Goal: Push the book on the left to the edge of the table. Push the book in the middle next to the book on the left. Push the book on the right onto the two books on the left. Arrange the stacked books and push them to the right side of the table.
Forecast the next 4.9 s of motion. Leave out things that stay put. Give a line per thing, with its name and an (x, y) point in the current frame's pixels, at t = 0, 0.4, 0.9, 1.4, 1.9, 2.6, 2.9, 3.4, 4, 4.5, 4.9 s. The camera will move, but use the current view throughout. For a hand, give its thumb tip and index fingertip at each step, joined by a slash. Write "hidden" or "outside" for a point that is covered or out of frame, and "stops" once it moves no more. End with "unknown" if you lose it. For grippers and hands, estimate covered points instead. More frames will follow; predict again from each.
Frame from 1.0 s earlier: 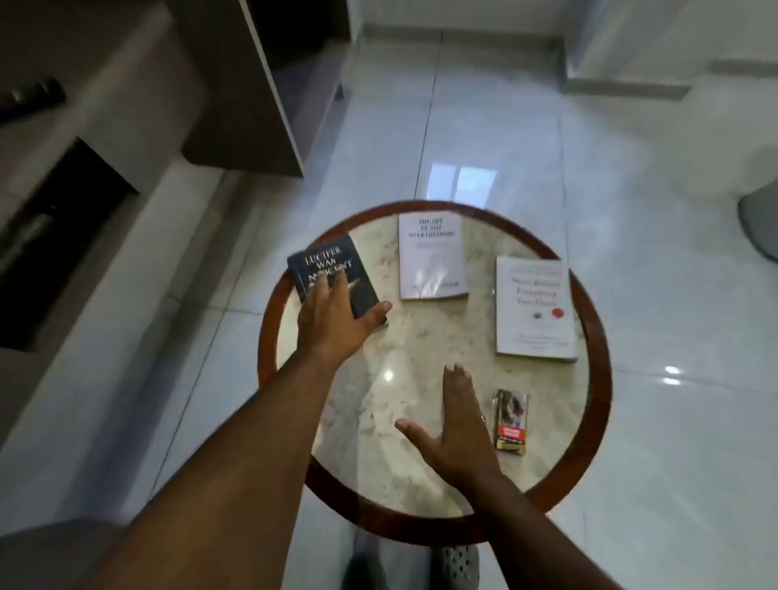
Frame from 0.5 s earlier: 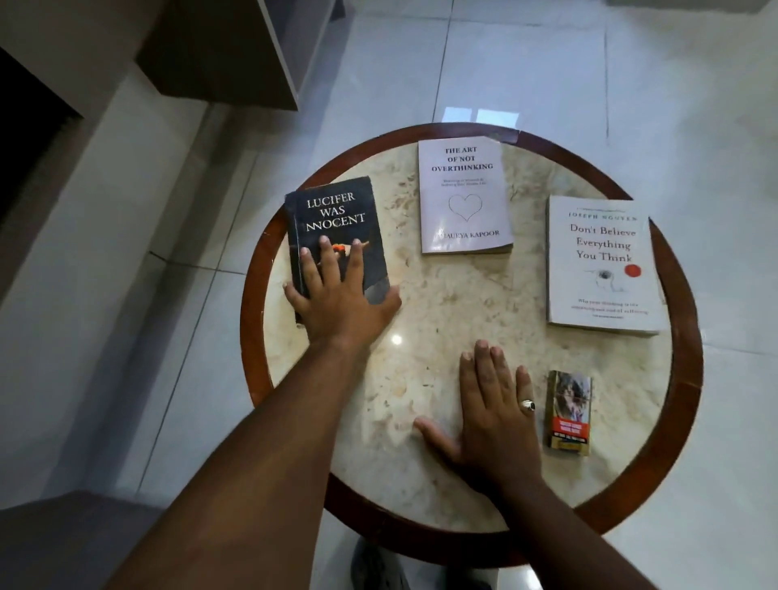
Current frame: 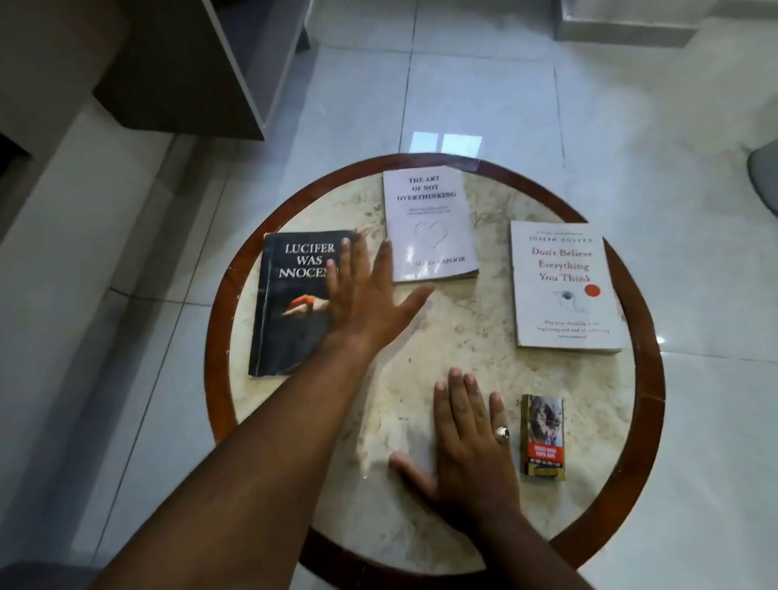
black book "Lucifer Was Innocent": (304, 302) (304, 302) (304, 302) hidden hidden hidden hidden hidden (322, 298) (360, 257) (415, 253)
lavender book "The Art of Not Overthinking": (430, 223) (421, 226) (361, 256) (305, 302) (307, 297) (307, 297) (307, 297) hidden hidden hidden (411, 266)
white book "Don't Believe Everything You Think": (565, 285) (565, 285) (565, 285) (565, 285) (565, 285) (510, 243) (486, 258) (297, 302) (322, 302) (357, 269) (411, 292)
left hand: (432, 283)/(385, 235) (480, 270)/(419, 209) (425, 277)/(321, 213) (364, 314)/(263, 285) (511, 303)/(441, 243) (552, 292)/(508, 208) (525, 303)/(470, 213) (346, 314)/(239, 275) (323, 295)/(296, 302) (334, 235)/(315, 251) (364, 261)/(366, 257)
right hand: (394, 453)/(443, 385) (397, 448)/(442, 385) (405, 452)/(449, 387) (405, 453)/(451, 389) (402, 466)/(448, 399) (405, 468)/(455, 395) (405, 465)/(447, 401) (405, 469)/(452, 400) (353, 306)/(356, 324) (388, 254)/(402, 262) (464, 277)/(451, 276)

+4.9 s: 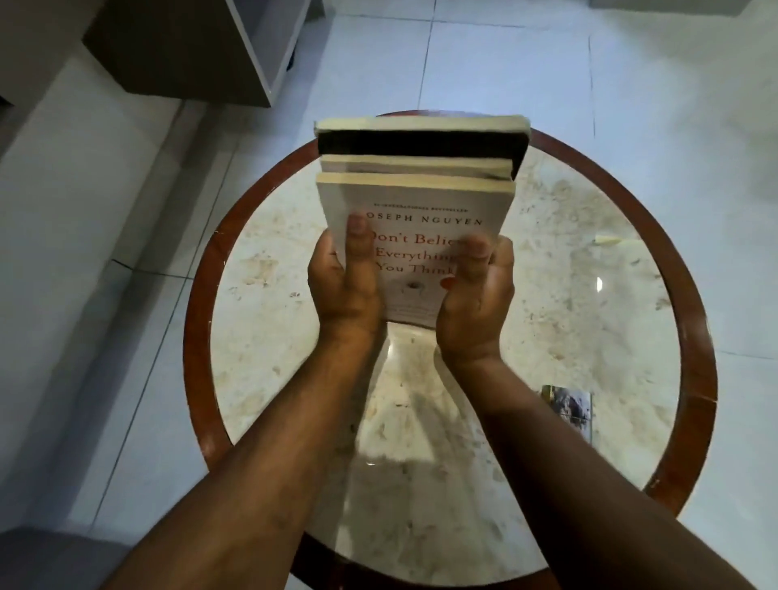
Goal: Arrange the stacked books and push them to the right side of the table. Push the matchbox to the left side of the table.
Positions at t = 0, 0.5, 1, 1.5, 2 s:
black book "Lucifer Was Innocent": (421, 207) (524, 224) (577, 252) (587, 259) (587, 259)
white book "Don't Believe Everything You Think": (415, 255) (529, 234) (581, 256) (595, 260) (595, 260)
small red and yellow matchbox: (568, 420) (568, 420) (568, 420) (568, 436) (335, 338)
left hand: (359, 216)/(363, 213) (491, 191)/(490, 238) (544, 243)/(520, 280) (590, 507)/(556, 376) (345, 392)/(326, 295)
right hand: (480, 234)/(464, 239) (602, 186)/(559, 236) (629, 228)/(621, 256) (603, 440)/(627, 399) (446, 470)/(499, 396)

